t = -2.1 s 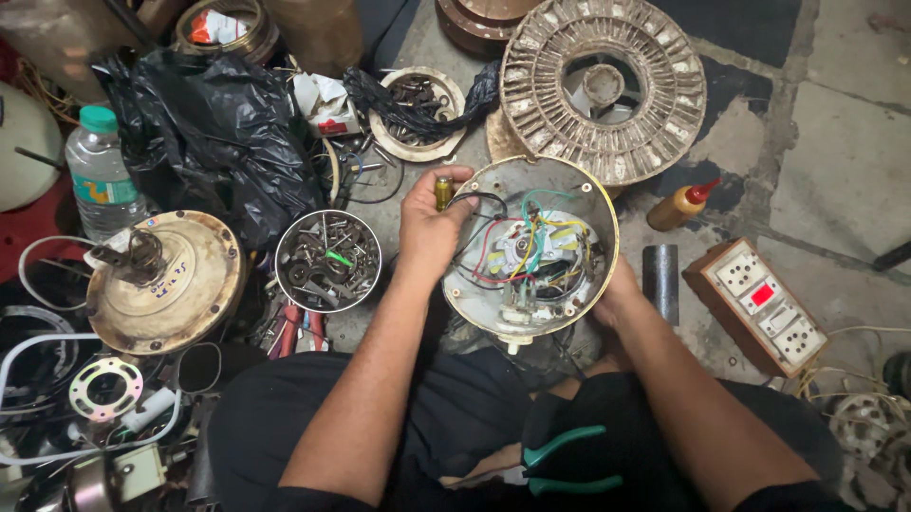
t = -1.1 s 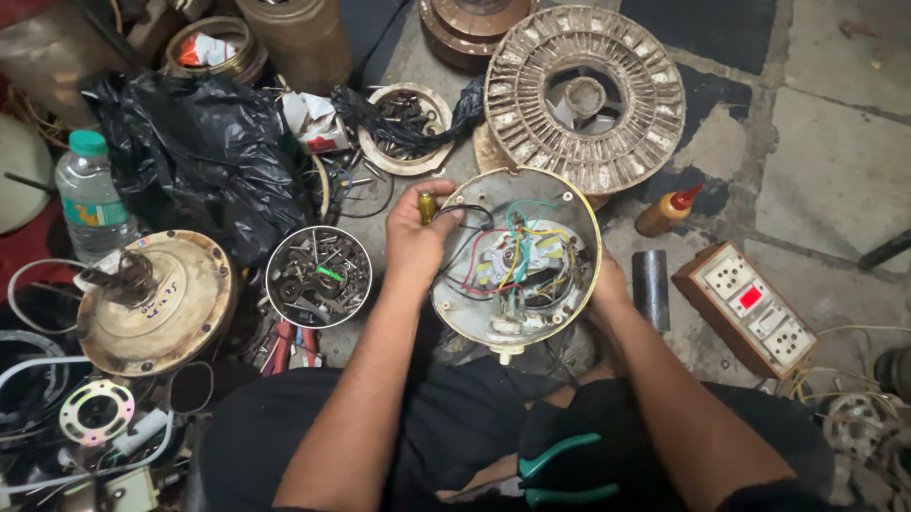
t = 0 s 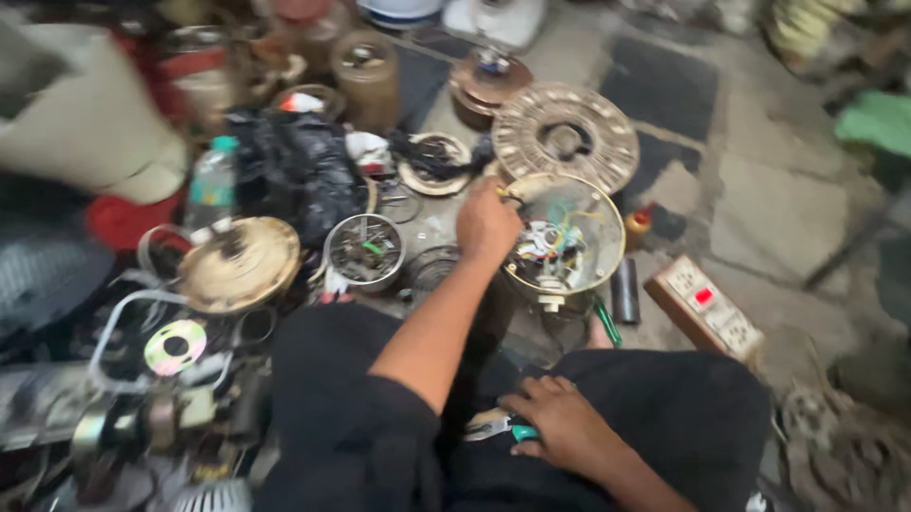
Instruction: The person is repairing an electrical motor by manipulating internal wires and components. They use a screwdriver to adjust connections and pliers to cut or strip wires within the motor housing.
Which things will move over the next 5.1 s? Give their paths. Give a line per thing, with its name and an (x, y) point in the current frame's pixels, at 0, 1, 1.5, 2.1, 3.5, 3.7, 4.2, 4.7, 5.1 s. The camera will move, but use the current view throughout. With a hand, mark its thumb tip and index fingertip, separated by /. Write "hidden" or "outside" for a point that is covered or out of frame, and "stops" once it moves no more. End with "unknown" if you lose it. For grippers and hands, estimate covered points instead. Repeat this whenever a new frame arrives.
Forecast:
round cream motor housing with wires: (558, 236) (554, 230) (556, 217) (553, 216) (555, 238) (560, 228) (576, 229) stops
yellow-handled screwdriver: (503, 192) (494, 190) (504, 166) (500, 167) (522, 174) (520, 154) (534, 166) (533, 176) (550, 180)
teal-handled long-nose pliers: (510, 428) (650, 225) (659, 290) (626, 223) stops
left hand: (511, 202)/(499, 184) (502, 205)/(497, 185) (509, 181)/(512, 159) (505, 181)/(507, 159) (528, 187)/(538, 170) (533, 173)/(528, 140) (546, 183)/(550, 155) (550, 188)/(548, 166) (564, 194)/(564, 174)
right hand: (520, 454)/(504, 404) (666, 255)/(672, 235) (660, 326)/(674, 324) (651, 268)/(640, 239) (656, 257)/(651, 237) (662, 245)/(659, 208) (666, 252)/(648, 209) stops

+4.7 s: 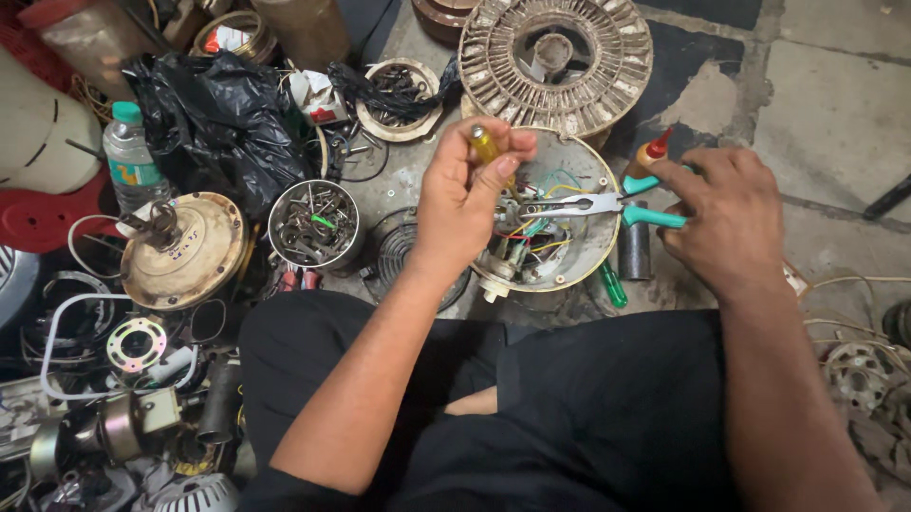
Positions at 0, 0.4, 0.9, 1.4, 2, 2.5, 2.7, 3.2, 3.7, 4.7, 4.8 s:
yellow-handled screwdriver: (485, 146) (508, 149) (530, 166) (521, 164) (523, 162) (532, 168) (536, 163) (532, 163) (546, 167) (424, 142) (434, 153)
teal-handled long-nose pliers: (621, 202) (618, 203) (620, 205) (624, 203) (638, 207) (627, 211) (626, 213) (625, 216) (624, 216) (615, 232) (621, 219)
left hand: (509, 159)/(503, 130) (529, 165)/(526, 137) (551, 185)/(545, 154) (546, 184)/(540, 156) (550, 179)/(546, 155) (557, 183)/(553, 157) (555, 184)/(549, 133) (543, 182)/(549, 117) (533, 192)/(567, 129) (441, 149)/(428, 115) (466, 169)/(435, 136)
right hand: (676, 213)/(651, 165) (675, 210)/(648, 165) (675, 213)/(650, 165) (678, 210)/(680, 174) (667, 235)/(693, 201) (676, 230)/(685, 205) (686, 235)/(684, 213) (689, 236)/(682, 219) (688, 234)/(683, 217) (673, 264)/(671, 234) (665, 252)/(675, 220)

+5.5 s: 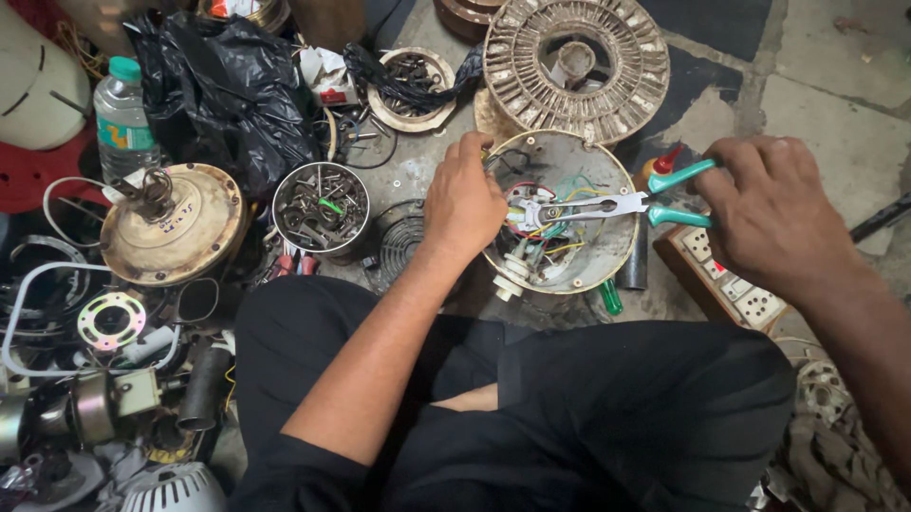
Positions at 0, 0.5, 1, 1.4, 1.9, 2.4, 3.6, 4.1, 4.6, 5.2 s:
round cream motor housing with wires: (559, 213) (558, 213) (555, 215) (556, 208) (551, 201) (550, 202) (480, 215) (473, 216) (507, 206) (523, 200)
yellow-handled screwdriver: (484, 155) (477, 157) (465, 156) (464, 158) (460, 167) (458, 172) (374, 166) (370, 168) (398, 146) (441, 132)
teal-handled long-nose pliers: (645, 203) (642, 203) (636, 236) (644, 216) (638, 219) (635, 224) (506, 429) stops
left hand: (487, 177)/(483, 137) (483, 180)/(482, 139) (481, 177)/(471, 140) (485, 177)/(473, 140) (477, 183)/(473, 147) (473, 186)/(471, 150) (397, 191)/(400, 149) (393, 190)/(396, 149) (420, 172)/(426, 131) (462, 150)/(465, 117)
right hand: (720, 204)/(703, 171) (719, 210)/(709, 181) (686, 266)/(694, 244) (671, 235)/(700, 195) (646, 245)/(664, 195) (666, 265)/(665, 201) (538, 202)/(518, 205) (527, 200)/(511, 198) (537, 190)/(519, 189) (598, 257)/(594, 254)

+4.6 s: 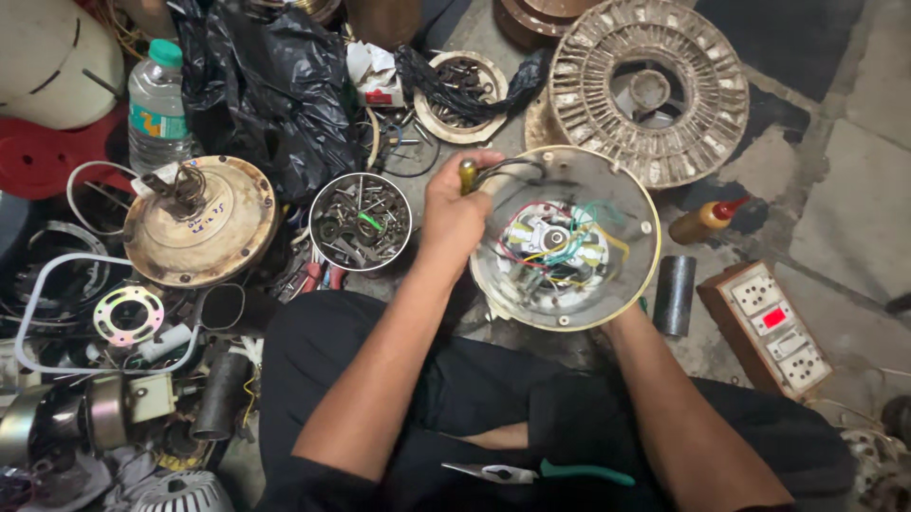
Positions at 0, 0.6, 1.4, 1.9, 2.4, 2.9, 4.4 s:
round cream motor housing with wires: (564, 239) (591, 242) (615, 243) (605, 234) (603, 236) (599, 269) (649, 276)
yellow-handled screwdriver: (467, 175) (515, 165) (525, 184) (531, 178) (532, 183) (551, 199) (626, 215)
teal-handled long-nose pliers: (538, 474) (538, 474) (636, 407) (675, 287) (665, 285) (680, 271) (676, 238)
left hand: (486, 203)/(499, 162) (535, 185)/(543, 151) (557, 180)/(528, 146) (548, 181)/(535, 161) (540, 186)/(542, 161) (544, 199)/(570, 172) (650, 226)/(655, 207)
right hand: (596, 224)/(574, 220) (666, 311)/(660, 306) (648, 483)/(626, 452) (701, 357)/(705, 321) (690, 353)/(699, 331) (741, 315)/(713, 287) (752, 265)/(755, 233)

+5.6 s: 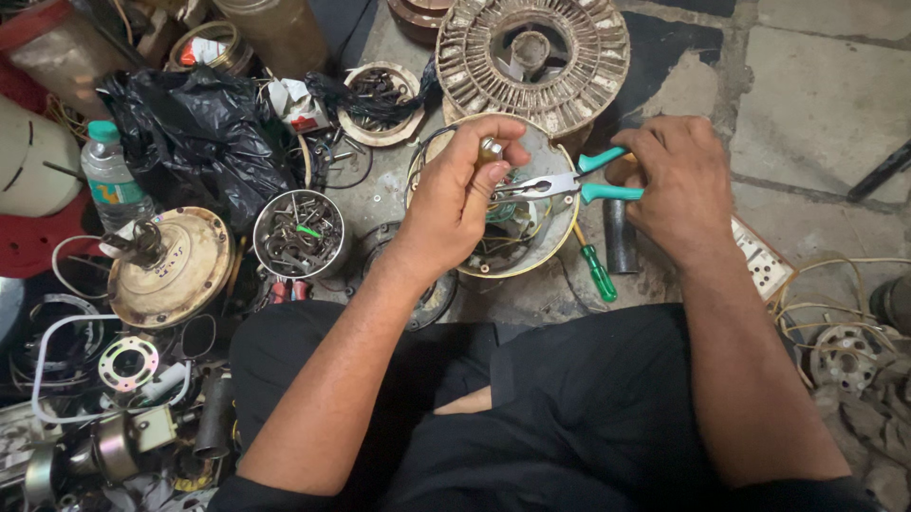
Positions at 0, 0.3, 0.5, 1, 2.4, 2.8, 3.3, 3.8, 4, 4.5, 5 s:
yellow-handled screwdriver: (488, 151) (490, 150) (498, 149) (504, 152) (502, 155) (368, 104) (424, 182) (422, 182) stops
teal-handled long-nose pliers: (578, 181) (580, 183) (580, 183) (582, 182) (582, 188) (592, 184) (600, 149) (581, 142) (577, 141) (586, 154) (585, 195)
left hand: (503, 163)/(517, 130) (504, 163)/(514, 126) (505, 167)/(517, 132) (504, 170)/(518, 123) (480, 177)/(524, 131) (394, 125)/(385, 82) (433, 167)/(406, 139) (436, 168)/(420, 142) (437, 168)/(419, 141) (431, 169)/(415, 134) (424, 173)/(411, 133)
right hand: (637, 172)/(622, 143) (637, 173)/(622, 143) (639, 176)/(623, 143) (640, 176)/(624, 144) (639, 188)/(628, 154) (644, 205)/(642, 188) (671, 140)/(649, 117) (647, 118)/(610, 90) (638, 122)/(609, 99) (623, 151)/(596, 91) (627, 227)/(609, 161)

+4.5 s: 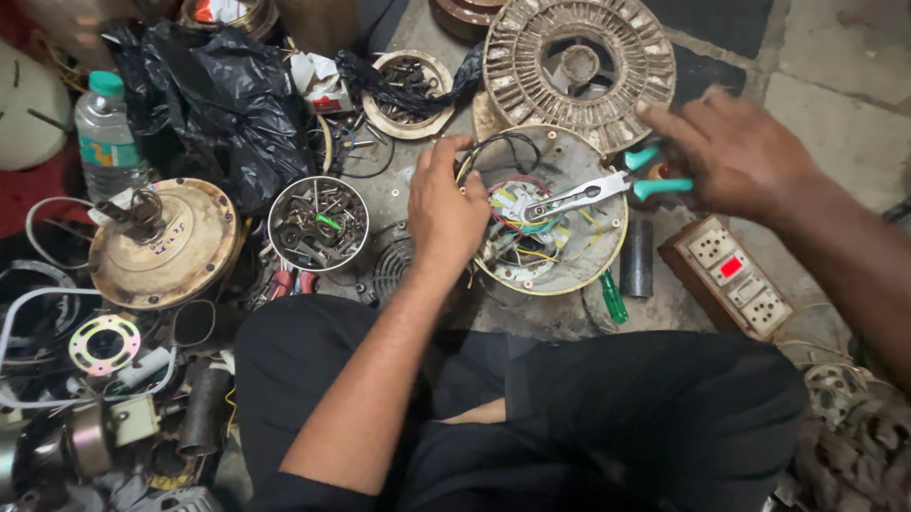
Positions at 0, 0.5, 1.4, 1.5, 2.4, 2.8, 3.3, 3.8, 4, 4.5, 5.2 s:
round cream motor housing with wires: (545, 210) (536, 212) (532, 200) (533, 199) (532, 199) (530, 197) (527, 201) (529, 207) (529, 200) (460, 217) (461, 225)
yellow-handled screwdriver: (461, 189) (459, 184) (454, 175) (453, 176) (453, 179) (452, 177) (446, 174) (448, 174) (425, 184) (375, 206) (357, 205)
teal-handled long-nose pliers: (628, 181) (626, 222) (621, 171) (616, 167) (606, 159) (604, 161) (606, 170) (610, 188) (614, 182) (635, 297) hidden
left hand: (474, 176)/(463, 138) (467, 180)/(462, 137) (465, 188)/(454, 142) (463, 188)/(455, 143) (463, 188)/(455, 144) (464, 187)/(454, 144) (461, 189)/(449, 145) (462, 192)/(452, 150) (463, 197)/(452, 153) (396, 205)/(384, 166) (381, 203)/(372, 169)
right hand: (664, 183)/(650, 121) (664, 259)/(657, 192) (671, 167)/(641, 114) (677, 155)/(639, 104) (680, 138)/(625, 79) (662, 141)/(624, 93) (655, 165)/(626, 117) (670, 181)/(642, 145) (679, 188)/(653, 132) (639, 312)/(657, 287) (525, 216)/(508, 219)

